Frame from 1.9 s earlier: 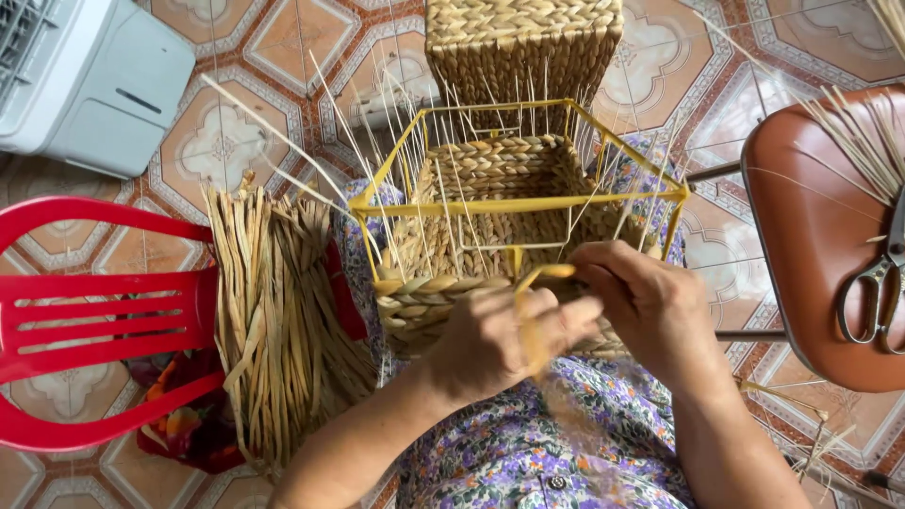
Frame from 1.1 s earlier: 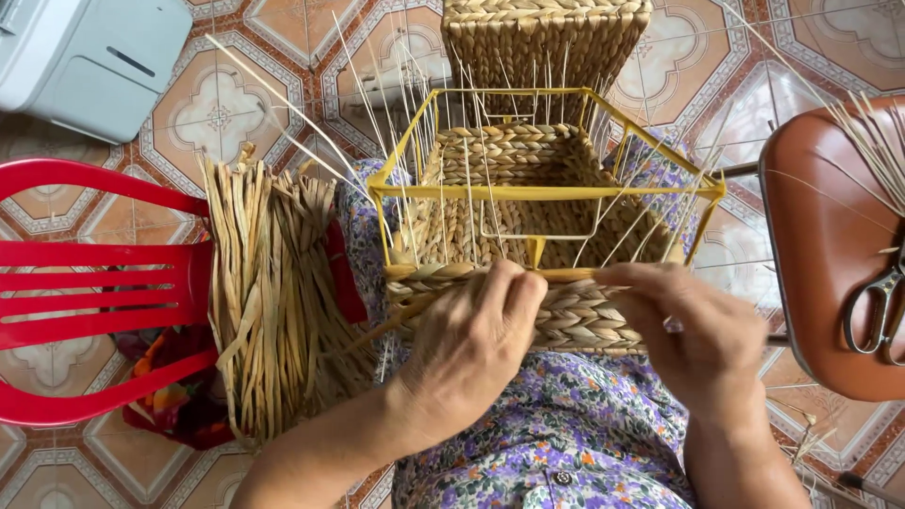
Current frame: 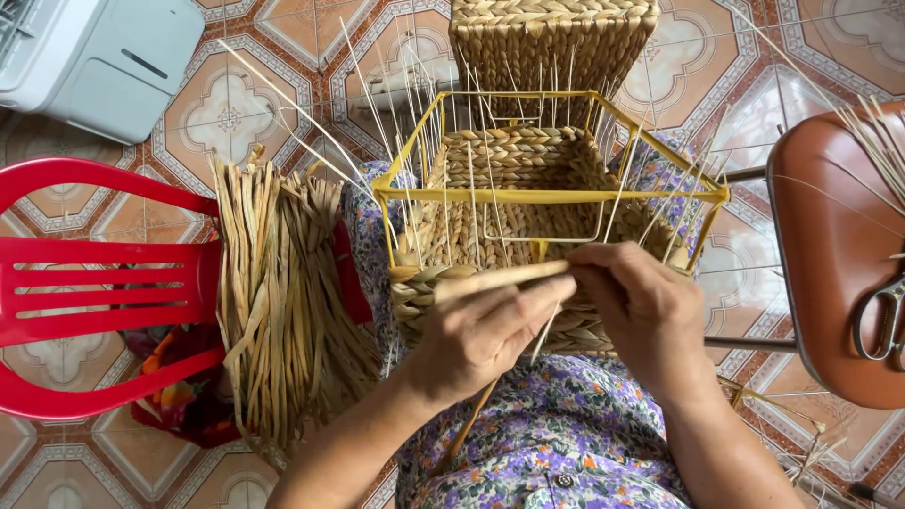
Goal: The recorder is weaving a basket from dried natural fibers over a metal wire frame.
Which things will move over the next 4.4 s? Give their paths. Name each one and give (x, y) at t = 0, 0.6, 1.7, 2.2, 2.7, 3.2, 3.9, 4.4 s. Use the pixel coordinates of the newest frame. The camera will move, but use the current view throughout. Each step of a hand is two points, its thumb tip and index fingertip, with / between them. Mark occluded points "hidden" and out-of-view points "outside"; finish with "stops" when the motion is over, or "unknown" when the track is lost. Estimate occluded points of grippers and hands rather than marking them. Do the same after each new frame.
partly woven basket on yellow wire frame: (540, 226) (536, 228) (541, 230) (548, 227) (537, 230) (534, 230) (533, 237) (566, 230)
golden dried fiber strand: (477, 406) hidden (477, 321) (546, 255) (520, 269) (522, 270) (500, 301) (454, 316)
left hand: (561, 307)/(560, 289) (528, 315)/(527, 266) (493, 300)/(518, 296) (541, 256)/(539, 249) (503, 275)/(503, 274) (522, 269)/(499, 293) (493, 307)/(484, 292) (406, 320)/(408, 298)
right hand: (587, 268)/(587, 254) (591, 264)/(598, 265) (582, 278)/(568, 252) (577, 289)/(562, 256) (568, 284)/(572, 266) (579, 276)/(583, 264) (702, 303)/(686, 287) (747, 269)/(734, 262)

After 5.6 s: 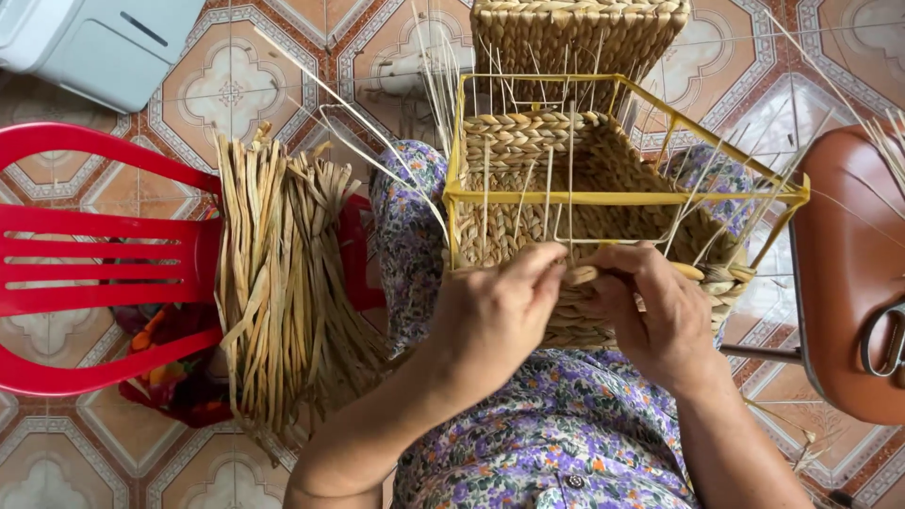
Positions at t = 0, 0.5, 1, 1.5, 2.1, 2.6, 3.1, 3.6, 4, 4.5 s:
partly woven basket on yellow wire frame: (587, 219) (590, 221) (564, 220) (556, 220) (535, 208) (551, 212) stops
golden dried fiber strand: (580, 274) (553, 309) (532, 338) (523, 338) (526, 315) (540, 322) (534, 328) (539, 328) (539, 327) (531, 331)
left hand: (559, 272)/(561, 263) (580, 315)/(573, 282) (482, 307)/(473, 283) (437, 477)/(444, 430) (463, 458)/(473, 439) unknown
right hand: (601, 277)/(605, 260) (593, 269)/(585, 258) (608, 261)/(618, 263) (594, 254)/(606, 257) (594, 228)/(609, 228) (618, 240)/(631, 238) (614, 241)/(628, 247) (617, 248)/(627, 235) (617, 243)/(628, 235) (609, 245)/(619, 242)

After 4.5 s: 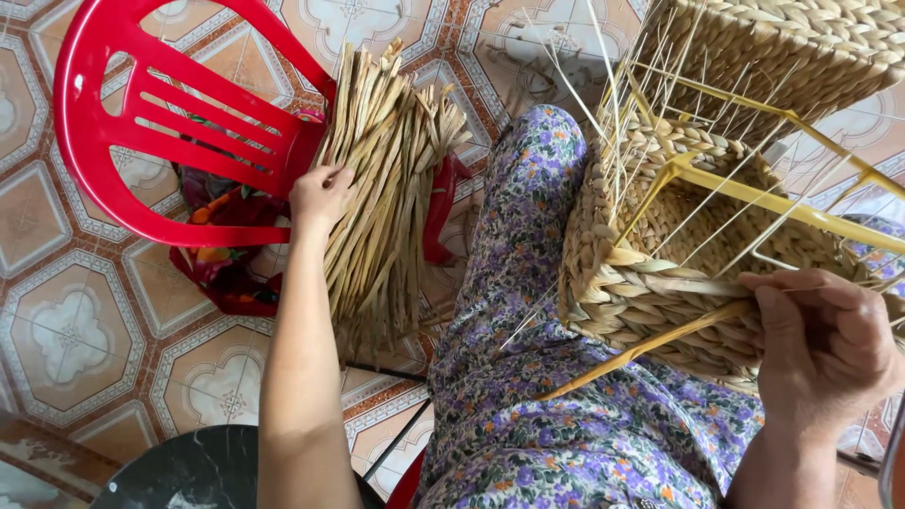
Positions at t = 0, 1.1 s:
partly woven basket on yellow wire frame: (714, 240) (782, 262)
golden dried fiber strand: (643, 348) (716, 324)
tan dried fiber strand: (346, 167) (525, 288)
left hand: (345, 172)/(339, 168) (676, 365)/(694, 337)
right hand: (777, 292)/(796, 294) (766, 344)/(799, 310)

